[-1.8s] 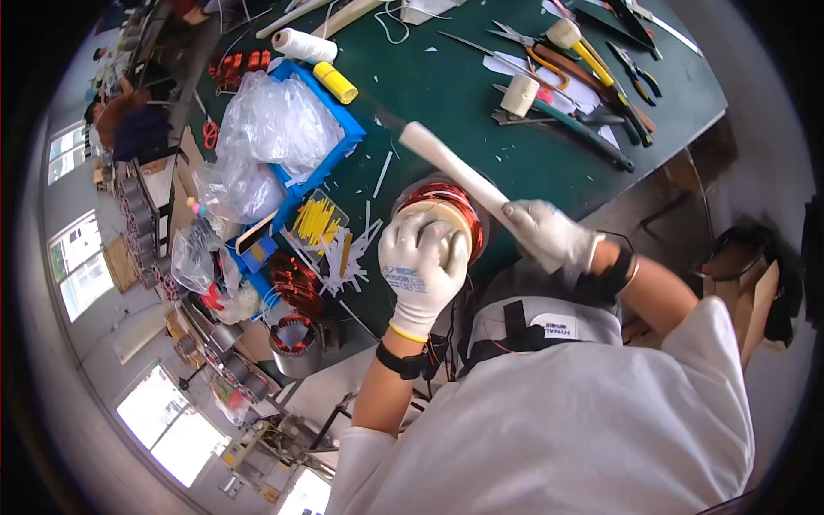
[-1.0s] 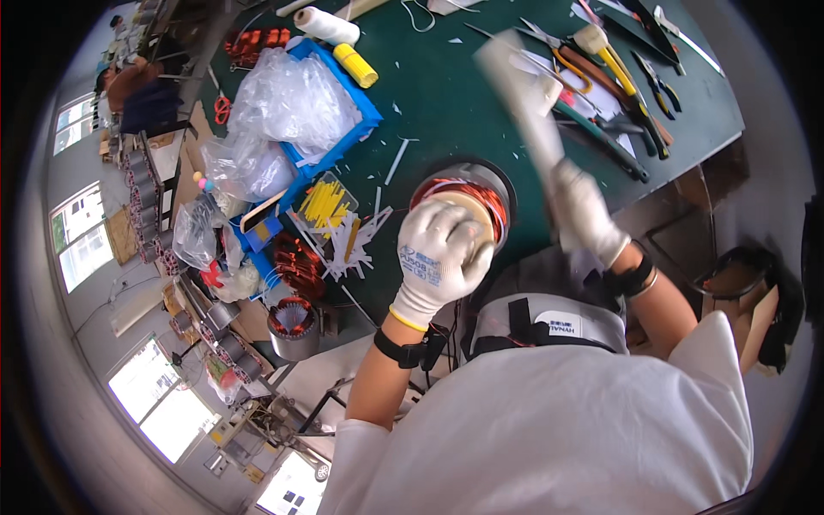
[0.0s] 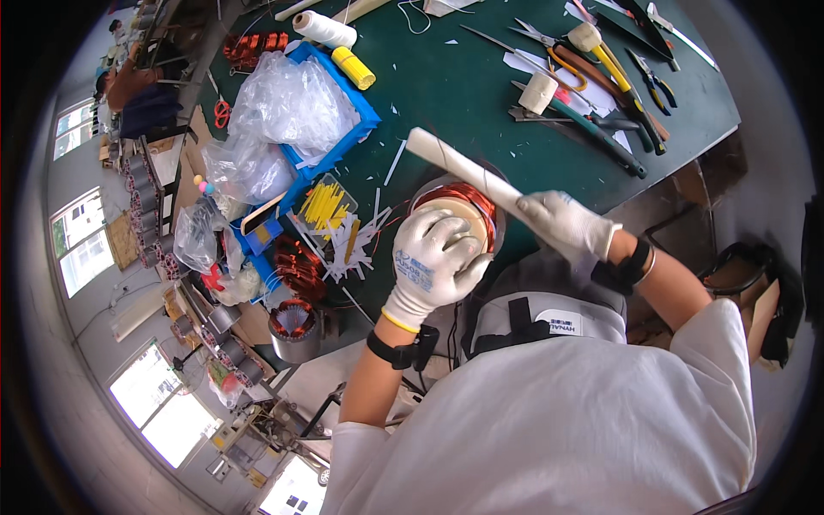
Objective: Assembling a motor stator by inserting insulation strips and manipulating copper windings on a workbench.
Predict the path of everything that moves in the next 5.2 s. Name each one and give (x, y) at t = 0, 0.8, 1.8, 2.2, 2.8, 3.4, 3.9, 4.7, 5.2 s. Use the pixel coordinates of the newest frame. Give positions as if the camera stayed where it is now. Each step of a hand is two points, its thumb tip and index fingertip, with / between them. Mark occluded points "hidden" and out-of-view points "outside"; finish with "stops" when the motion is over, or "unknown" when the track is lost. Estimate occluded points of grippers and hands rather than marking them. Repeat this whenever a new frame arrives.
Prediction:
beige round shaping plug: (449, 225) (441, 239) (441, 239) (441, 239) (441, 239) (441, 239) (434, 193) (442, 188) (439, 188)
long off-white stick: (479, 178) (628, 58) (643, 102) stops
long thin metal rod: hidden hidden hidden hidden hidden (564, 76) (643, 311) (543, 303) (544, 323)
left hand: (481, 254)/(474, 248) (463, 297)/(438, 274) (419, 401)/(424, 391) (344, 413)/(336, 412) (438, 350)/(444, 339) (437, 271)/(428, 279) (461, 213)/(439, 182) stops
right hand: (522, 201)/(528, 217) (663, 117)/(663, 85) (746, 297)/(750, 292) (728, 473)/(734, 474) (638, 154)/(638, 138) (586, 71)/(582, 61) (655, 332)/(659, 316) (551, 315)/(551, 322) (549, 334)/(542, 339)

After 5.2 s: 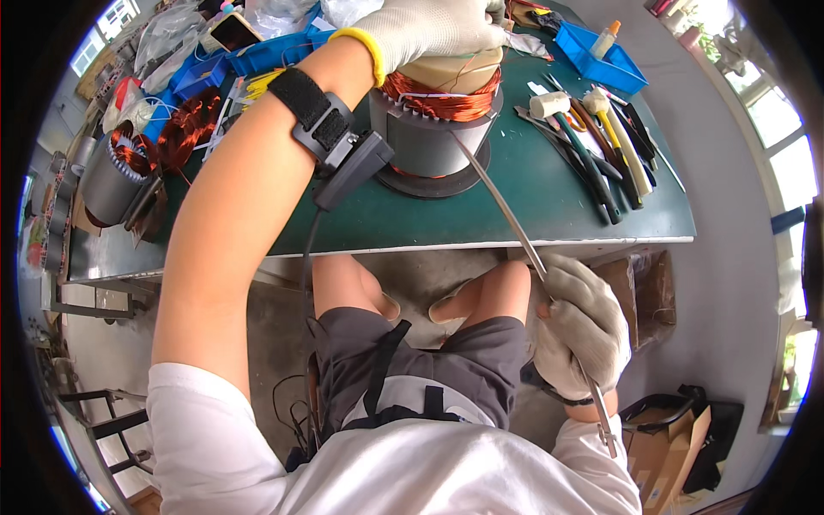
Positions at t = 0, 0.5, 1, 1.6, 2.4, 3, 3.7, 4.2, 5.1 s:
long thin metal rod: (536, 263) (522, 257) (583, 204) (581, 257) (582, 219) (528, 254) (527, 260) (524, 216) (581, 263)
left hand: (494, 24)/(483, 10) (492, 25)/(481, 17) (481, 35)/(468, 21) (492, 44)/(471, 28) (495, 27)/(473, 12) (505, 29)/(488, 9) (498, 26)/(484, 5) (497, 21)/outside (506, 47)/(478, 7)
right hand: (518, 323)/(531, 289) (511, 309)/(525, 292) (582, 214)/(587, 208) (576, 265)/(592, 266) (553, 198)/(554, 178) (508, 314)/(537, 279) (511, 293)/(526, 278) (514, 259)/(514, 235) (573, 280)/(587, 275)

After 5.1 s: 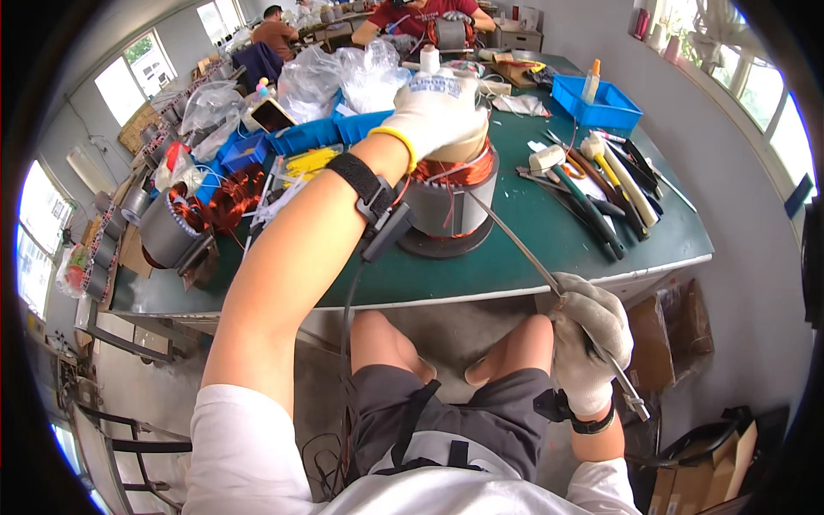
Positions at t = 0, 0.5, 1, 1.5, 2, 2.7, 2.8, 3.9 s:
long thin metal rod: (559, 291) (567, 263) (531, 293) (551, 259) (525, 296) (563, 299) (568, 298) (523, 286)
left hand: (487, 119)/(462, 85) (485, 110)/(470, 98) (486, 117)/(477, 102) (478, 110)/(464, 91) (483, 115)/(471, 102) (476, 118)/(471, 103) (478, 121)/(476, 103) (482, 116)/(463, 91)
right hand: (556, 308)/(563, 300) (561, 284)/(562, 272) (534, 318)/(535, 308) (524, 268)/(520, 244) (504, 347)/(530, 319) (550, 293)/(558, 283) (555, 300)/(565, 290) (521, 319)/(519, 296)

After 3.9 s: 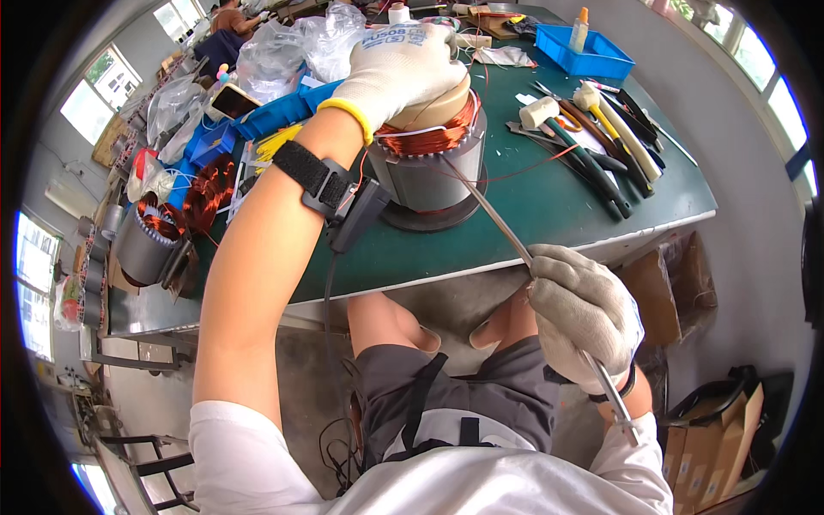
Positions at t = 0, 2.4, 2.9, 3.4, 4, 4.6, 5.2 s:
motor stator with copper windings: (429, 161) (413, 148) (413, 148) (413, 148) (413, 148) (406, 133) (410, 123)
beige round shaping plug: (431, 103) (420, 110) (420, 110) (420, 110) (425, 101) (427, 52) (554, 33)
long thin metal rod: (536, 268) (566, 100) hidden hidden hidden hidden hidden
left hand: (464, 69)/(439, 44) (377, 237)/(357, 203) (370, 234)/(351, 201) (361, 240)/(330, 200) (346, 139)/(344, 125) (405, 194)/(381, 143) (411, 202)/(382, 153)
right hand: (534, 304)/(533, 283) (571, 82)/(561, 75) (615, 157)/(615, 156) (594, 118)/(600, 118) (413, 106)/(398, 45) (409, 47)/outside (534, 14)/outside

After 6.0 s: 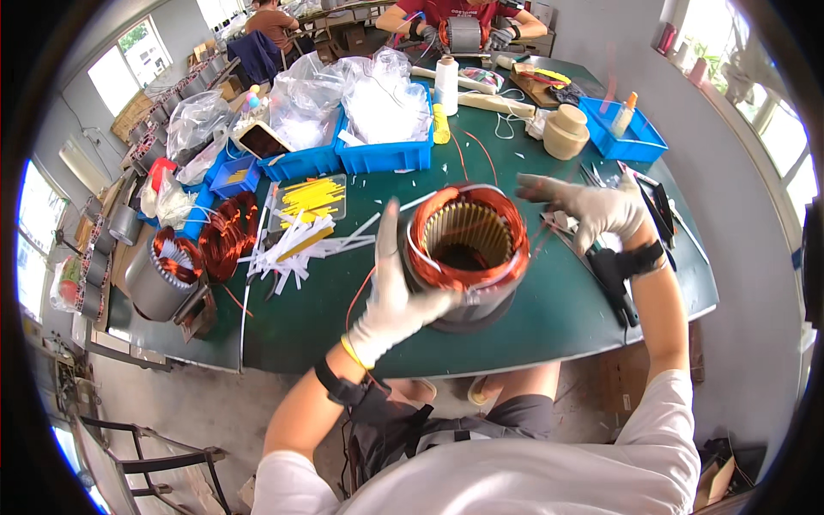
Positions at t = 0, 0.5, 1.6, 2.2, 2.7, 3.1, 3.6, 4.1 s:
motor stator with copper windings: (463, 254) (466, 269) (453, 218) (458, 212) (459, 251) (461, 244) stops
left hand: (450, 292)/(397, 209) (491, 207)/(513, 179) (574, 277)/(588, 238) (515, 269)/(519, 230) (374, 301)/(366, 287) (405, 317)/(402, 297) (394, 316)/(399, 319) (393, 319)/(404, 320)
right hand: (558, 233)/(522, 174) (483, 136)/(447, 109) (484, 263)/(467, 233) (508, 232)/(512, 221) (476, 244)/(472, 243) (494, 277)/(457, 245) (475, 245)/(466, 236) (457, 300)/(461, 247)

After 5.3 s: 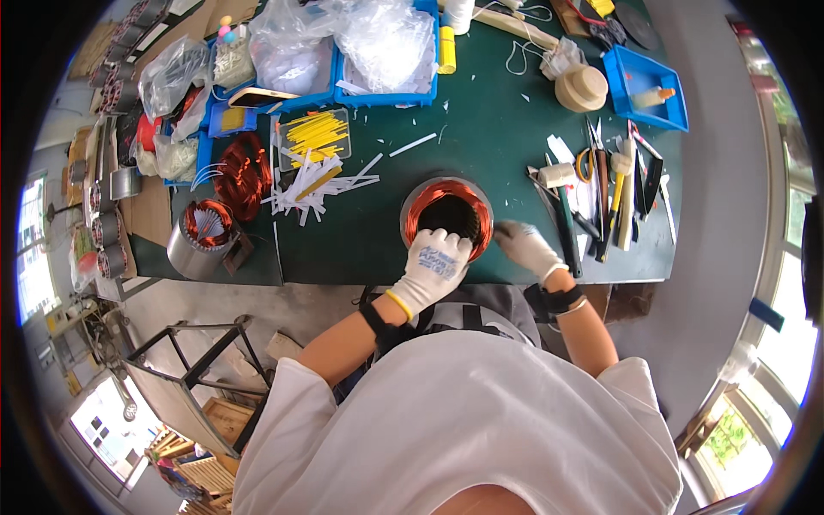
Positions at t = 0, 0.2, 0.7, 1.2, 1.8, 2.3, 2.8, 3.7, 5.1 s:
padded chair with reddish frame: hidden hidden hidden hidden (487, 321) (467, 341) (458, 326) hidden hidden
left hand: (464, 267)/(459, 249) (455, 256)/(437, 219) (437, 225)/(396, 186) (404, 240)/(390, 216) (375, 264)/(378, 248) (353, 265)/(345, 262) (342, 266)/(338, 262) (372, 270)/(376, 256) (257, 244)/(250, 242)
right hand: (495, 233)/(494, 229) (493, 218)/(510, 214) (471, 213)/(489, 202) (519, 203)/(519, 206) (488, 463)/(488, 461) (428, 337)/(431, 329) (435, 326)/(436, 313) (527, 377)/(534, 368) (619, 187)/(627, 179)

